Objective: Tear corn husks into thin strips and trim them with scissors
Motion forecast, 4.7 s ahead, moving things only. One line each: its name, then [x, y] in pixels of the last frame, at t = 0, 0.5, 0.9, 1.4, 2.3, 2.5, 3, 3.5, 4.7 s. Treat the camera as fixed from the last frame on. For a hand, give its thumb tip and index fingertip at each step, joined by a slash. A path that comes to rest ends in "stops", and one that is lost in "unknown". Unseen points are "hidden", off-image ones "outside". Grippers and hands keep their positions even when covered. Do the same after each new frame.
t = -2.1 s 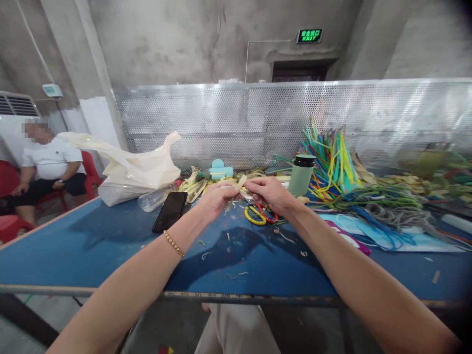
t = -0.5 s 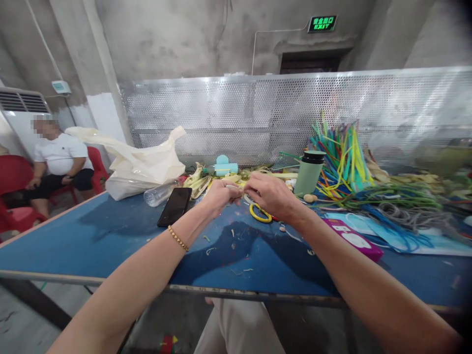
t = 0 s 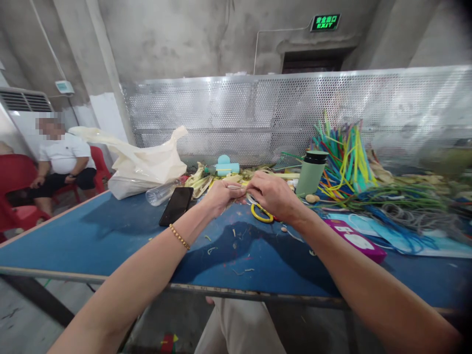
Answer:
left hand: [247, 193]/[245, 193] [252, 197]/[249, 195] [247, 196]/[247, 195] [249, 200]/[249, 198] [240, 185]/[238, 183] [241, 186]/[239, 184] [246, 185]/[242, 184] stops
right hand: [250, 188]/[249, 193] [249, 190]/[249, 195] [254, 189]/[249, 194] [256, 184]/[254, 188] [263, 176]/[258, 178] [242, 190]/[245, 191] [246, 190]/[248, 196] [248, 188]/[248, 195] [254, 178]/[257, 187]

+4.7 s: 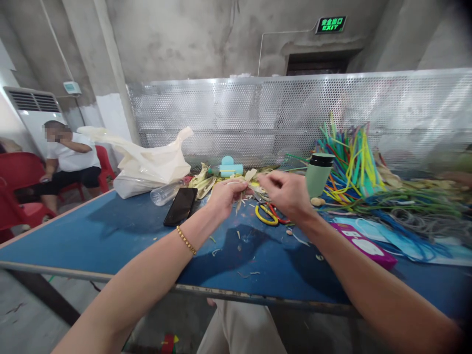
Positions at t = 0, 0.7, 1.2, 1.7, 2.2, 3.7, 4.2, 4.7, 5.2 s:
pale corn husk piece: [248, 183] [250, 185] [252, 188] [253, 188] [259, 190] [250, 188] [252, 188] stops
left hand: [251, 186]/[248, 186] [255, 189]/[250, 188] [259, 193]/[253, 192] [259, 193]/[251, 193] [262, 194]/[258, 193] [255, 191]/[251, 192] [257, 186]/[253, 190] [258, 187]/[250, 192] [257, 193]/[252, 193]
right hand: [261, 180]/[262, 189] [253, 184]/[255, 184] [258, 186]/[256, 189] [257, 185]/[257, 189] [270, 175]/[269, 180] [257, 190]/[257, 192] stops

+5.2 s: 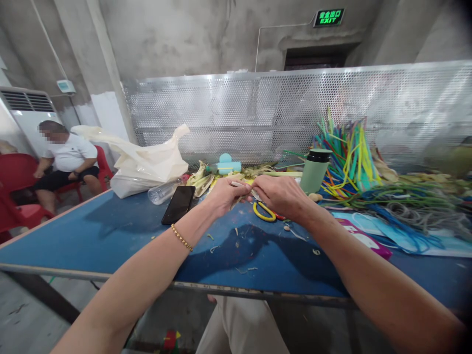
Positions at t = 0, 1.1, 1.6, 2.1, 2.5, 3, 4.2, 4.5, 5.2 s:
pale corn husk piece: [250, 188] [248, 184] [244, 184] [266, 195] [260, 189] [258, 188] [249, 188] [250, 185] [250, 189]
left hand: [254, 189]/[249, 190] [248, 180]/[245, 180] [252, 186]/[251, 187] [272, 199]/[266, 199] [264, 190]/[256, 189] [262, 187]/[262, 184] [247, 188]/[251, 190] [256, 192]/[255, 190] [258, 196]/[252, 199]

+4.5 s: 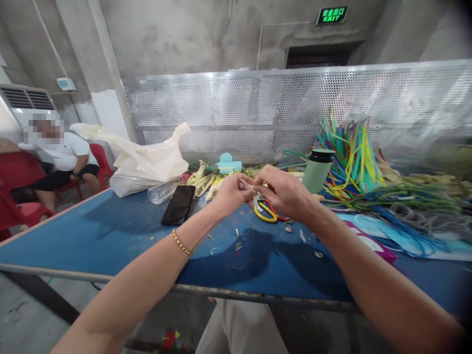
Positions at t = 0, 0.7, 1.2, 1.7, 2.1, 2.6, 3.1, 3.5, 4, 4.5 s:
pale corn husk piece: [252, 186] [252, 190] [259, 190] [254, 185] [251, 184] [251, 182] [250, 184] [266, 195] [264, 187] [251, 182]
left hand: [259, 193]/[257, 191] [260, 197]/[254, 200] [265, 193]/[259, 190] [258, 185]/[254, 184] [252, 181]/[251, 182] [250, 185]/[254, 184] [249, 187]/[252, 189] [272, 201]/[267, 201] [269, 189]/[263, 182] [254, 182]/[252, 180]
right hand: [259, 186]/[259, 189] [258, 188]/[260, 190] [258, 187]/[263, 190] [256, 187]/[257, 190] [261, 186]/[260, 191] [260, 190]/[258, 196] [259, 187]/[257, 191] [268, 188]/[267, 192] [262, 182]/[265, 186] [259, 185]/[255, 189]

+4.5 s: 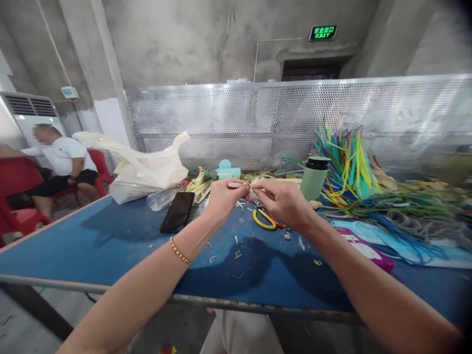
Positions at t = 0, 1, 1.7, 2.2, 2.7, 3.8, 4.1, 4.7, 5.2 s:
pale corn husk piece: [249, 189] [246, 192] [256, 202] [254, 190] [250, 191] stops
left hand: [251, 190]/[250, 188] [245, 195]/[250, 196] [267, 208]/[262, 208] [256, 190]/[252, 186] [251, 193]/[252, 193] [244, 193]/[249, 194] [247, 192]/[249, 191] [250, 195]/[247, 193] [251, 195]/[252, 192]
right hand: [256, 192]/[253, 196] [255, 196]/[253, 202] [259, 196]/[260, 198] [255, 189]/[258, 194] [258, 196]/[255, 197] [255, 195]/[255, 197] [255, 196]/[256, 201] [249, 202]/[254, 202] [255, 201]/[256, 203]

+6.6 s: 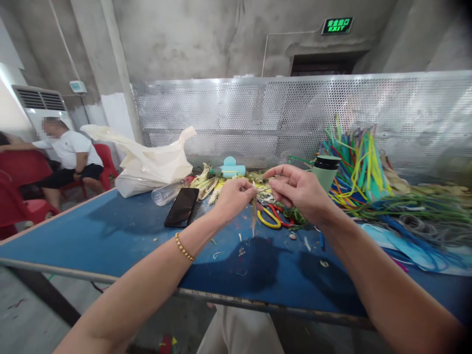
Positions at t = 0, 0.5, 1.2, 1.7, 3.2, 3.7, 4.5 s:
pale corn husk piece: [255, 204] [254, 219] [251, 206] [250, 205] [254, 202] [254, 202] [255, 189]
left hand: [258, 192]/[256, 199] [266, 210]/[264, 214] [258, 197]/[258, 204] [257, 196]/[255, 202] [252, 196]/[258, 193] [253, 194]/[259, 194] [246, 188]/[248, 187]
right hand: [267, 182]/[266, 178] [266, 193]/[255, 186] [267, 191]/[259, 190] [263, 197]/[260, 200] [262, 195]/[255, 195] [262, 196]/[261, 196] [271, 193]/[272, 195]

